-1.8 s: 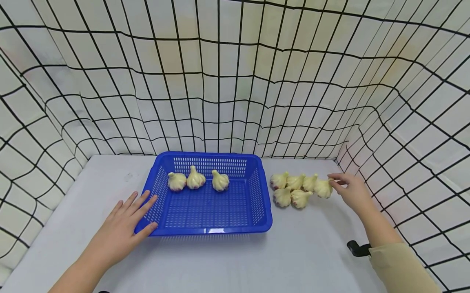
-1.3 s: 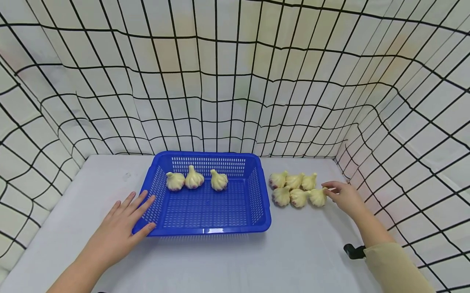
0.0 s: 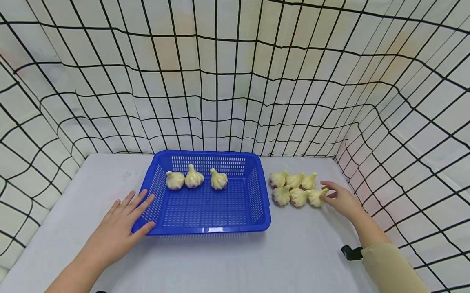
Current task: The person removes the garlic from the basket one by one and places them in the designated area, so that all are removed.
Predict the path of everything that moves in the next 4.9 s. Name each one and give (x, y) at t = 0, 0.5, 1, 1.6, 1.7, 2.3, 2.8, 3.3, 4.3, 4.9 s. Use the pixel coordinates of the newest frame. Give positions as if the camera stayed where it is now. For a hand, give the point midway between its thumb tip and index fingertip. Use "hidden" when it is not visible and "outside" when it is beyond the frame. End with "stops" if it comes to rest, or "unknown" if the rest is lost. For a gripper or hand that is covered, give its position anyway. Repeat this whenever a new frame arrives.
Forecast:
right hand: (310, 189) (309, 191) (308, 191) (313, 185) (313, 183) (294, 173) (271, 164) (244, 156) (201, 165) (202, 171)

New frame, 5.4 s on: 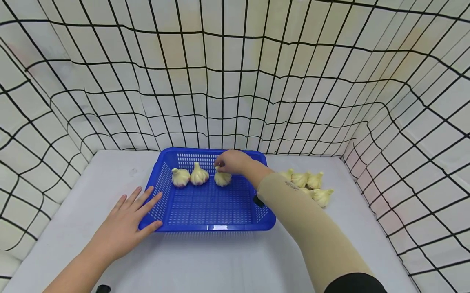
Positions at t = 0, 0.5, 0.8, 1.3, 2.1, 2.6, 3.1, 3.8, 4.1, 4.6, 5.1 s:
garlic bulb: (222, 177) (220, 172) (224, 166) (238, 160) (275, 172) (289, 190) (293, 208) (291, 214) (291, 214) (284, 213) (286, 213)
right hand: (207, 168) (207, 162) (212, 157) (229, 150) (269, 163) (285, 181) (287, 200) (284, 204) (284, 203) (283, 203) (277, 201)

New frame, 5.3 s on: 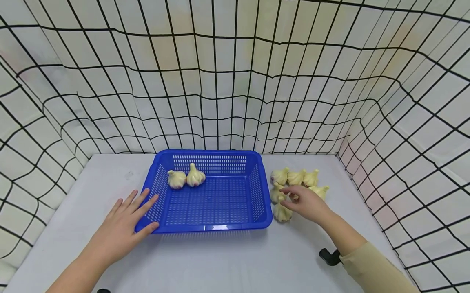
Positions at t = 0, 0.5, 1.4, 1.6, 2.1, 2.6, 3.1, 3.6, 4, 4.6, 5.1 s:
garlic bulb: (195, 177) (195, 177) (195, 177) (195, 177) (195, 177) (195, 177) (195, 177) (194, 177) (195, 180) (198, 176) (210, 174)
right hand: (271, 197) (270, 186) (248, 162) (240, 158) (214, 156) (193, 164) (185, 169) (184, 169) (186, 174) (187, 169) (200, 165)

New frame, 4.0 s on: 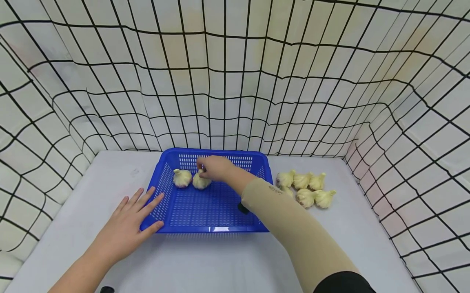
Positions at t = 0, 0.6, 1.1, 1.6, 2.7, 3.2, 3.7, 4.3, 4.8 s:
garlic bulb: (201, 180) (205, 177) (217, 175) (242, 169) (306, 195) (315, 208) (313, 216) stops
right hand: (191, 173) (193, 168) (206, 164) (234, 157) (300, 184) (308, 196) (304, 203) stops

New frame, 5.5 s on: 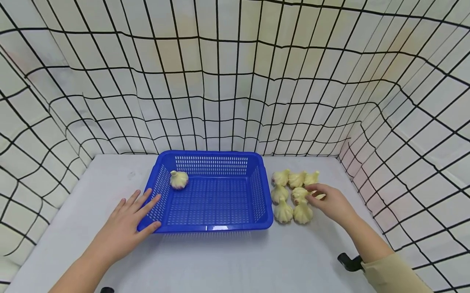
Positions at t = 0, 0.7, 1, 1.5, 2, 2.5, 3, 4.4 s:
right hand: (296, 193) (278, 179) (268, 173) (252, 163) (231, 157) (209, 157) (191, 166) (168, 176)

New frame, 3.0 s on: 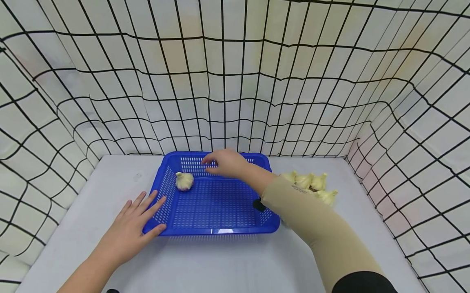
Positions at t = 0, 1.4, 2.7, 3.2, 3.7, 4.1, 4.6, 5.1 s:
garlic bulb: (184, 181) (184, 181) (190, 185) (194, 184) (207, 182) (222, 177) (244, 174) (265, 182)
right hand: (196, 168) (173, 177) (178, 177) (183, 176) (199, 173) (216, 169) (239, 166) (262, 172)

